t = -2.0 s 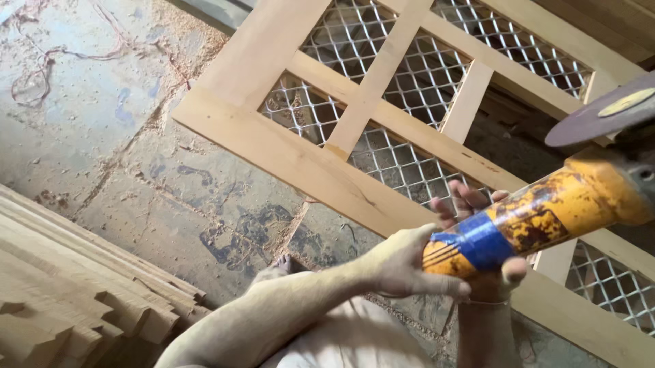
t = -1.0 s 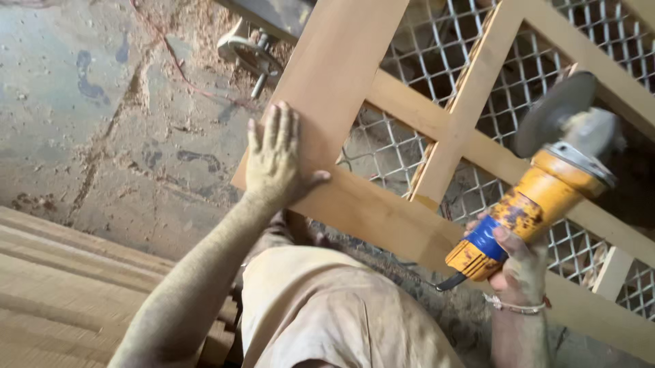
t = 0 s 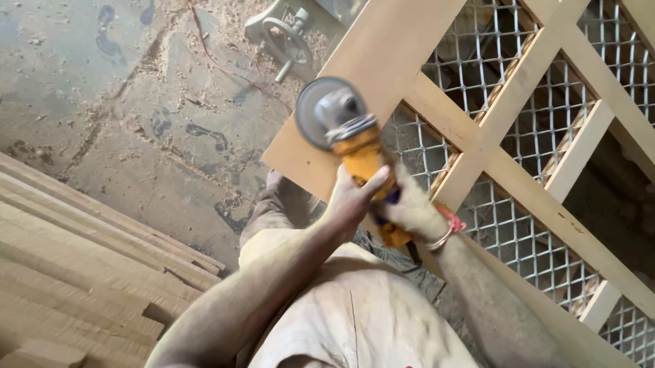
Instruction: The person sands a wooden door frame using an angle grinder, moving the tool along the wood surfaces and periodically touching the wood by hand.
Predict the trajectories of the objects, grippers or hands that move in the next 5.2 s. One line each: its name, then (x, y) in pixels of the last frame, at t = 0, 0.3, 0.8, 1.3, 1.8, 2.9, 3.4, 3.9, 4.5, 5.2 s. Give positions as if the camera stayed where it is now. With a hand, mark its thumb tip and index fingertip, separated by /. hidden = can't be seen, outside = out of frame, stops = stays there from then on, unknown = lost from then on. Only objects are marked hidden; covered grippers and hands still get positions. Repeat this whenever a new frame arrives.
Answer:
orange angle grinder with blue tape: (359, 153) (366, 136) (376, 105) outside outside (365, 165) (405, 115) outside (450, 66) (354, 232)
left hand: (384, 168)/(372, 157) (386, 148)/(376, 143) (398, 113)/(389, 113) outside outside (389, 177)/(377, 174) (419, 125)/(409, 123) outside (472, 65)/(461, 65) (367, 246)/(360, 234)
right hand: (369, 205)/(379, 159) (380, 185)/(386, 149) (389, 142)/(395, 105) (455, 21)/outside outside (385, 202)/(387, 158) (413, 148)/(422, 119) outside (459, 95)/(460, 72) (370, 270)/(381, 225)

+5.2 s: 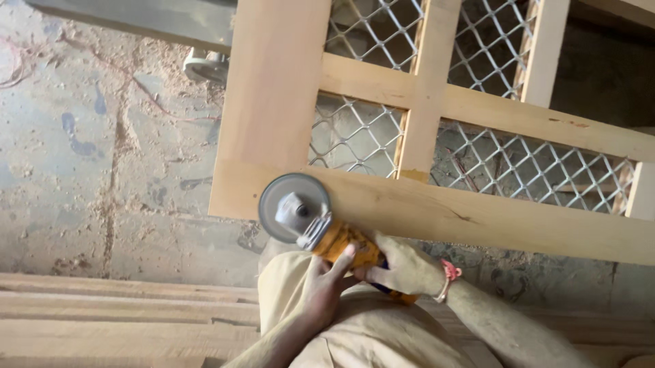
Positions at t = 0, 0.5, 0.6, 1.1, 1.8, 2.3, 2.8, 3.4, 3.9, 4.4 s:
orange angle grinder with blue tape: (333, 239) (313, 97) (331, 98) (467, 141) (619, 179) (489, 146) (333, 100) (505, 149) (579, 124) outside
left hand: (347, 250)/(344, 236) (329, 104)/(330, 104) (346, 103)/(344, 104) (490, 147)/(472, 143) (651, 186)/(630, 192) (510, 151)/(487, 148) (351, 108)/(352, 109) (532, 152)/(510, 149) (612, 122)/(579, 120) outside
right hand: (359, 271)/(355, 221) (330, 137)/(336, 98) (344, 136)/(351, 99) (477, 168)/(479, 138) (615, 204)/(612, 188) (498, 181)/(500, 145) (355, 139)/(359, 95) (517, 182)/(514, 155) (593, 153)/(582, 131) (611, 10)/(593, 3)

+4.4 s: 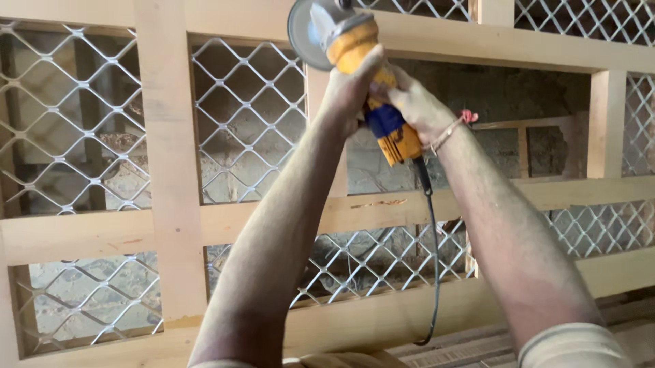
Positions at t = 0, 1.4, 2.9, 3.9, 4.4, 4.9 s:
orange angle grinder with blue tape: (357, 56) (505, 241) (215, 122) outside outside (228, 30)
left hand: (379, 50)/(380, 57) (535, 255)/(515, 245) (225, 126)/(235, 123) unknown
right hand: (374, 85)/(370, 68) (505, 274)/(502, 254) (233, 161)/(243, 121) outside (17, 10)/outside (250, 70)/(258, 45)

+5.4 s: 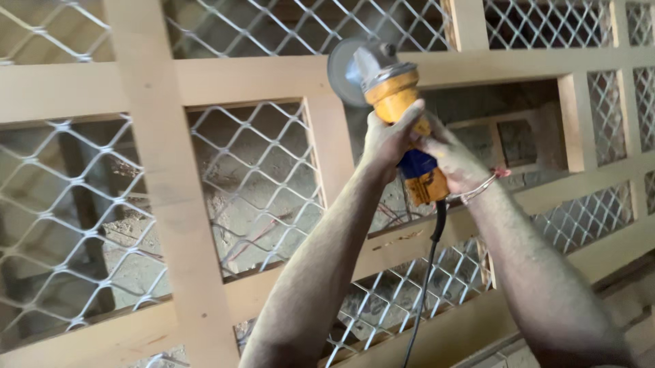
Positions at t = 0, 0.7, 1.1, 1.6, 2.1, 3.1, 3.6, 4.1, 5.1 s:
orange angle grinder with blue tape: (395, 103) (228, 102) outside (228, 111) (397, 102) (389, 248) (452, 271) (533, 241) (414, 283)
left hand: (419, 105)/(413, 109) (243, 105)/(254, 109) outside (245, 116)/(255, 119) (419, 104)/(415, 110) (410, 255)/(392, 237) (473, 282)/(450, 262) (563, 251)/(531, 236) (436, 291)/(414, 274)
right hand: (415, 136)/(412, 109) (263, 137)/(256, 106) outside/(1, 118) (257, 151)/(260, 118) (414, 132)/(410, 111) (412, 285)/(400, 237) (476, 310)/(466, 262) (551, 274)/(539, 242) (438, 318)/(428, 274)

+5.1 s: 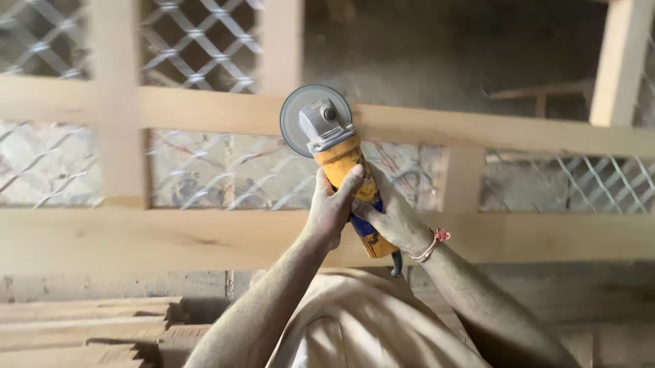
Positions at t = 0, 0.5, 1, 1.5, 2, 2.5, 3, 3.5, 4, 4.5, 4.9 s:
orange angle grinder with blue tape: (341, 163) (162, 145) (190, 264) (357, 268) (483, 284) (497, 178) (479, 289) (491, 180) (492, 283) (609, 282) (490, 286)
left hand: (357, 170)/(349, 161) (167, 151)/(185, 141) (195, 272)/(204, 248) (370, 282)/(367, 262) (508, 303)/(488, 280) (525, 195)/(506, 187) (505, 303)/(485, 282) (513, 197)/(492, 191) (522, 300)/(496, 280) (484, 265)/(469, 202) (495, 330)/(470, 312)
right hand: (354, 203)/(360, 160) (195, 184)/(199, 144) (221, 298)/(217, 245) (370, 307)/(372, 260) (488, 320)/(490, 283) (507, 220)/(503, 188) (489, 324)/(495, 282) (503, 227)/(506, 190) (499, 320)/(509, 281) (606, 307)/(595, 286) (490, 322)/(490, 292)

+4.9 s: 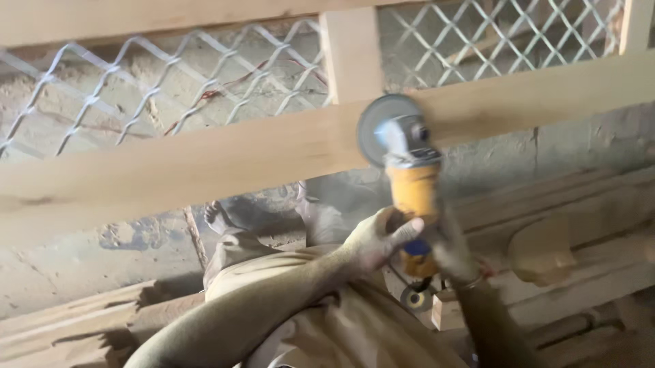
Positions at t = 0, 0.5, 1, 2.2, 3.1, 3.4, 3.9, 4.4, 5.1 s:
orange angle grinder with blue tape: (412, 184) (198, 231) outside (134, 254) (413, 198) (436, 177) (134, 251) outside outside
left hand: (415, 229)/(400, 219) (185, 253)/(199, 226) outside (110, 283)/(130, 241) (426, 218)/(412, 194) (448, 201)/(421, 183) (107, 284)/(131, 245) outside outside
right hand: (417, 222)/(417, 192) (224, 269)/(217, 221) outside (167, 289)/(169, 238) (415, 236)/(424, 207) (430, 216)/(435, 191) (169, 290)/(173, 240) outside outside

